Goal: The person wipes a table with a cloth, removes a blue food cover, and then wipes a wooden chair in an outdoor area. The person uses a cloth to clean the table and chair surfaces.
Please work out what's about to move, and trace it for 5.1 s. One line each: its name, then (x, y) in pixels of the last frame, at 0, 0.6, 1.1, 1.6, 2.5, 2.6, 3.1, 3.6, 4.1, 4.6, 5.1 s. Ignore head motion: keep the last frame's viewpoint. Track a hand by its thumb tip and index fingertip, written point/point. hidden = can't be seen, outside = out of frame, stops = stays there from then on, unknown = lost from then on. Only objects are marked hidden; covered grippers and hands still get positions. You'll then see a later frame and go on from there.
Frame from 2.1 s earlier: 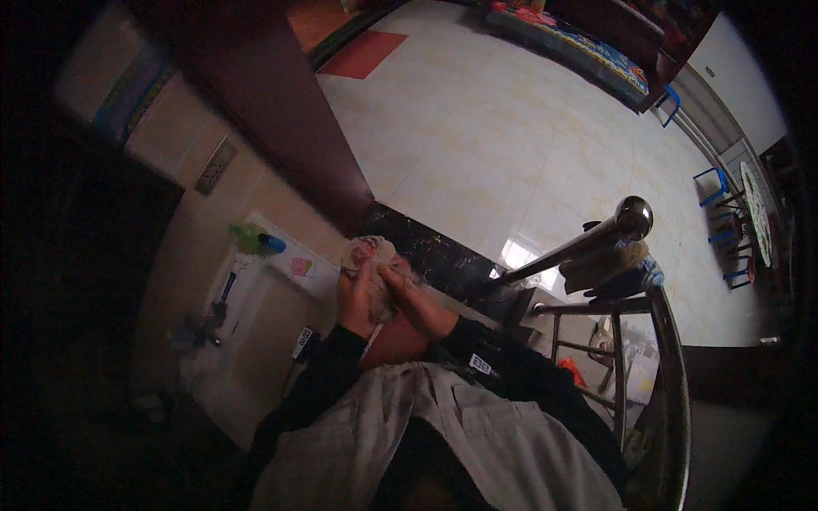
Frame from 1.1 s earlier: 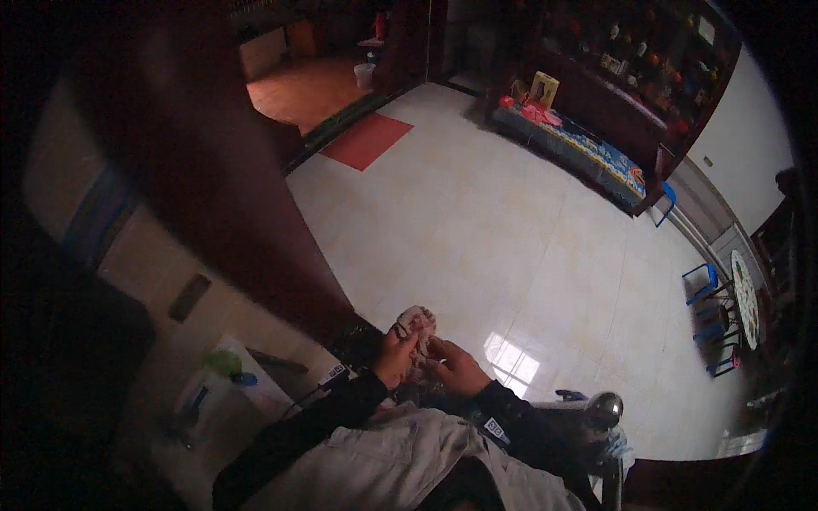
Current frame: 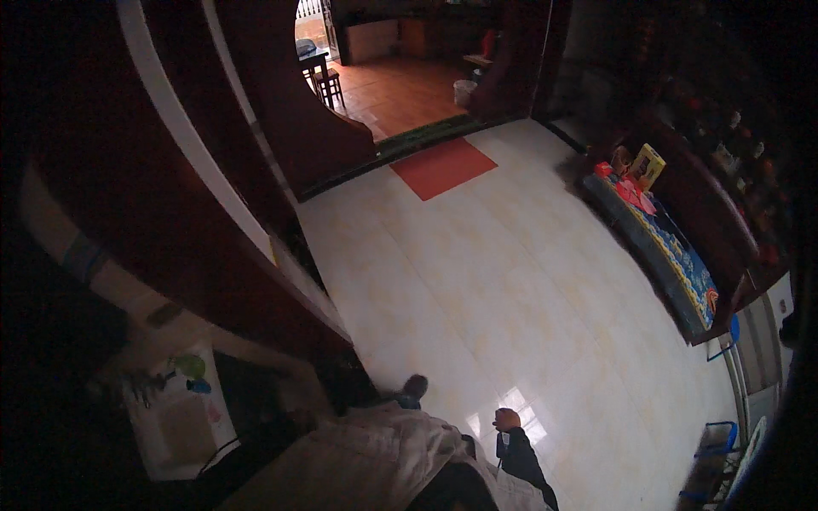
beige patterned cloth: hidden (382, 293) (380, 300) (403, 274) (418, 199) (421, 200) (420, 176) (401, 127) (402, 112) (367, 98) (367, 103)
left hand: (319, 402)/(321, 409) (387, 284)/(388, 291) (377, 281)/(382, 288) (398, 262)/(404, 266) (414, 189)/(419, 198) (416, 190)/(422, 198) (415, 172)/(419, 174) (399, 123)/(403, 129) (400, 110)/(402, 114) (369, 96)/(368, 100) (362, 101)/(365, 105)
right hand: (488, 425)/(494, 418) (529, 393)/(537, 393) (549, 347)/(553, 347) (535, 237)/(536, 235) (537, 205)/(538, 204) (534, 191)/(535, 190) (510, 156)/(512, 156) (493, 141)/(497, 144) (467, 107)/(471, 110) (433, 75)/(434, 78) (457, 91)/(460, 93)

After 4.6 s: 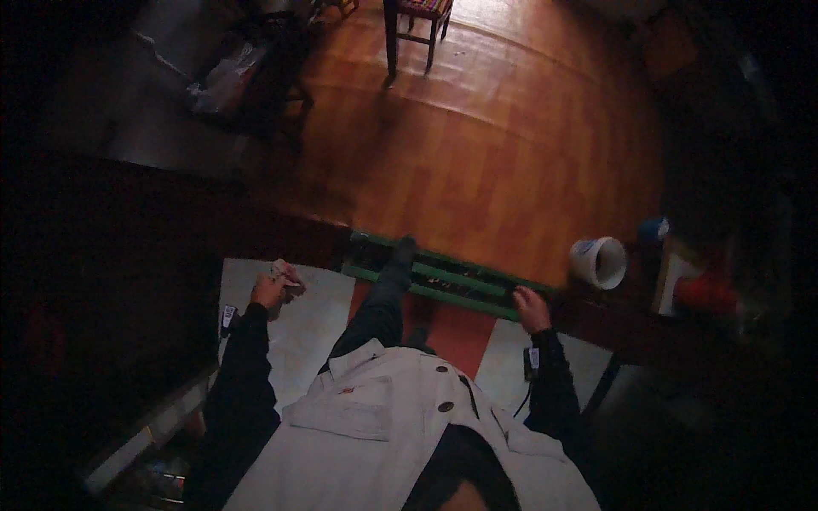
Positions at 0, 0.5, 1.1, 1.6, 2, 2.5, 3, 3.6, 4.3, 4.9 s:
beige patterned cloth: (288, 278) (292, 274) (335, 143) (389, 11) (346, 10) (331, 4) outside outside outside outside
left hand: (287, 287)/(284, 288) (292, 257)/(295, 266) (334, 143)/(330, 139) (382, 23)/(383, 23) outside (165, 95)/(168, 96) (132, 160)/(131, 166) (121, 171)/(123, 175) (263, 7)/outside outside
right hand: (515, 294)/(516, 290) (506, 352)/(508, 354) (530, 173)/(525, 178) (391, 13)/(385, 24) (352, 19)/(349, 22) outside/(324, 6) outside outside outside outside

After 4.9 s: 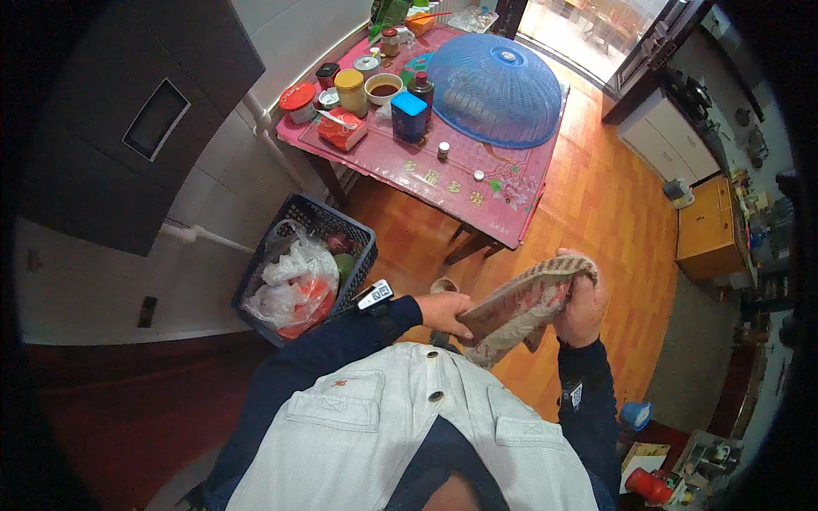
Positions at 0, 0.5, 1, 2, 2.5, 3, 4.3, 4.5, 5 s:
beige patterned cloth: (521, 304) (481, 294) (518, 275) (499, 208) (515, 182) (507, 202) (455, 194) (458, 194) (400, 175)
small white-capped bottle: (478, 175) (478, 175) (478, 175) (478, 175) (481, 171) (464, 159) (462, 137) stops
left hand: (472, 333)/(483, 311) (494, 292)/(507, 283) (476, 262)/(484, 254) (454, 209)/(463, 192) (475, 186)/(483, 176) (462, 178)/(459, 168) (487, 231)/(473, 192) (487, 224)/(473, 189) (397, 176)/(390, 159)
right hand: (573, 272)/(560, 249) (508, 319)/(497, 315) (585, 277)/(570, 269) (504, 219)/(510, 198) (522, 189)/(526, 172) (506, 233)/(509, 207) (462, 226)/(456, 201) (494, 226)/(492, 197) (525, 257)/(531, 233)

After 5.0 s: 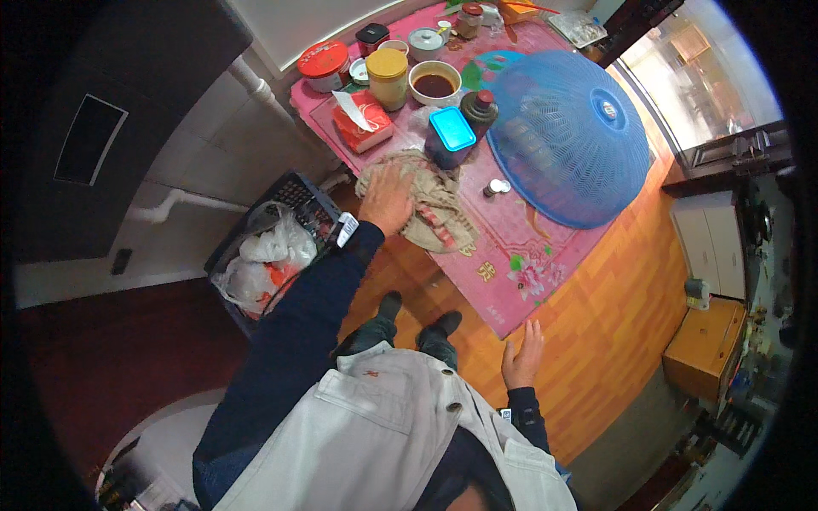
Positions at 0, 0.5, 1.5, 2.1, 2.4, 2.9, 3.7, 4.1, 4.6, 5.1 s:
beige patterned cloth: (415, 198) (415, 203) (552, 247) (546, 244) (541, 248) (552, 252) (695, 221) (685, 210) (677, 188) (666, 169)
blue mesh food cover: (569, 138) (569, 138) (569, 138) (569, 138) (569, 138) (569, 138) (569, 138) (569, 138) (568, 135) (549, 137)
left hand: (411, 199)/(411, 175) (410, 216)/(414, 188) (555, 269)/(573, 248) (539, 269)/(562, 251) (537, 275)/(557, 257) (554, 276)/(570, 264) (698, 231)/(702, 214) (604, 134)/(595, 134) (574, 118)/(558, 125) (551, 124)/(527, 135)
right hand: (510, 342)/(529, 322) (509, 371)/(529, 357) (516, 418)/(531, 412) (517, 423)/(523, 419) (548, 410)/(555, 406) (613, 369)/(619, 361) (691, 226)/(672, 217) (693, 204)/(679, 198) (685, 182)/(672, 180) (671, 164)/(660, 161)

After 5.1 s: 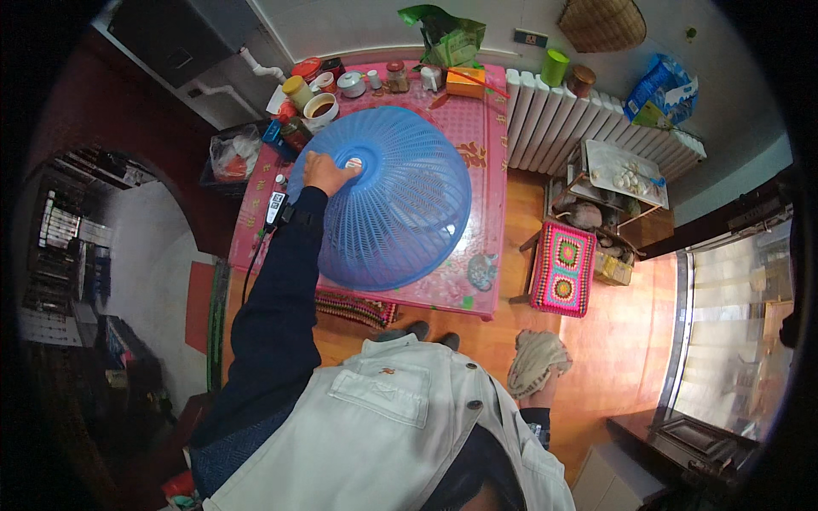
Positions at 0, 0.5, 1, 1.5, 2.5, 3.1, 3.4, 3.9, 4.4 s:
beige patterned cloth: (538, 360) (539, 365) (538, 355) (542, 327) (465, 281) (475, 284) (479, 286) stops
blue mesh food cover: (381, 195) (379, 197) (382, 174) (131, 231) (189, 249) (212, 205) (205, 173) (233, 131) (238, 134)
left hand: (357, 173)/(328, 167) (356, 159)/(340, 159) (283, 121)/(288, 124) (131, 231)/(139, 221) (192, 276)/(193, 272) (211, 240)/(210, 237) (200, 211)/(202, 205) (185, 182)/(205, 182) (209, 174)/(220, 173)
right hand: (551, 361)/(542, 346) (551, 364)/(542, 350) (553, 354)/(544, 339) (554, 326)/(544, 312) (448, 315)/(461, 286) (457, 320)/(469, 286) (461, 322)/(472, 284) (465, 325)/(476, 289) (461, 326)/(474, 298)

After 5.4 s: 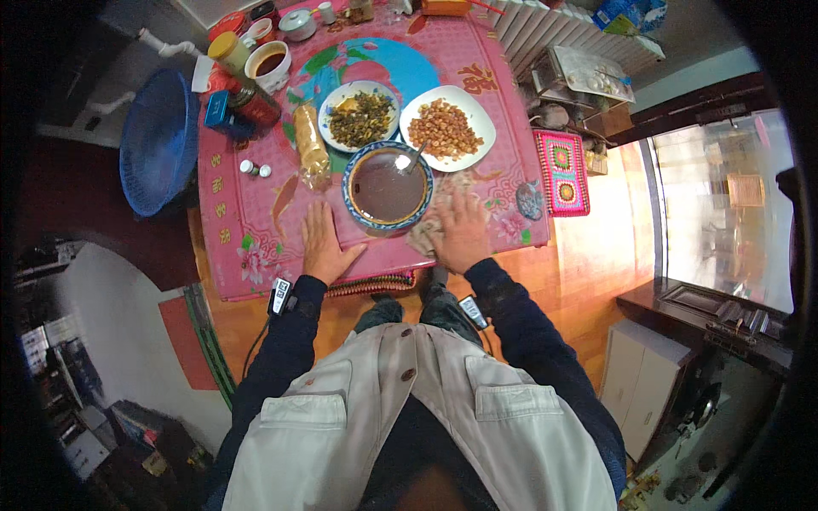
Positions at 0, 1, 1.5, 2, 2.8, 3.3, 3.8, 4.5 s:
beige patterned cloth: (445, 215) (500, 213) (514, 150) (471, 81) (384, 64) (338, 68) (413, 62) (472, 70)
right hand: (438, 235)/(444, 204) (505, 231)/(521, 199) (519, 156)/(519, 124) (479, 87)/(467, 60) (393, 63)/(370, 48) (344, 79)/(325, 62) (424, 69)/(405, 48) (480, 76)/(471, 55)

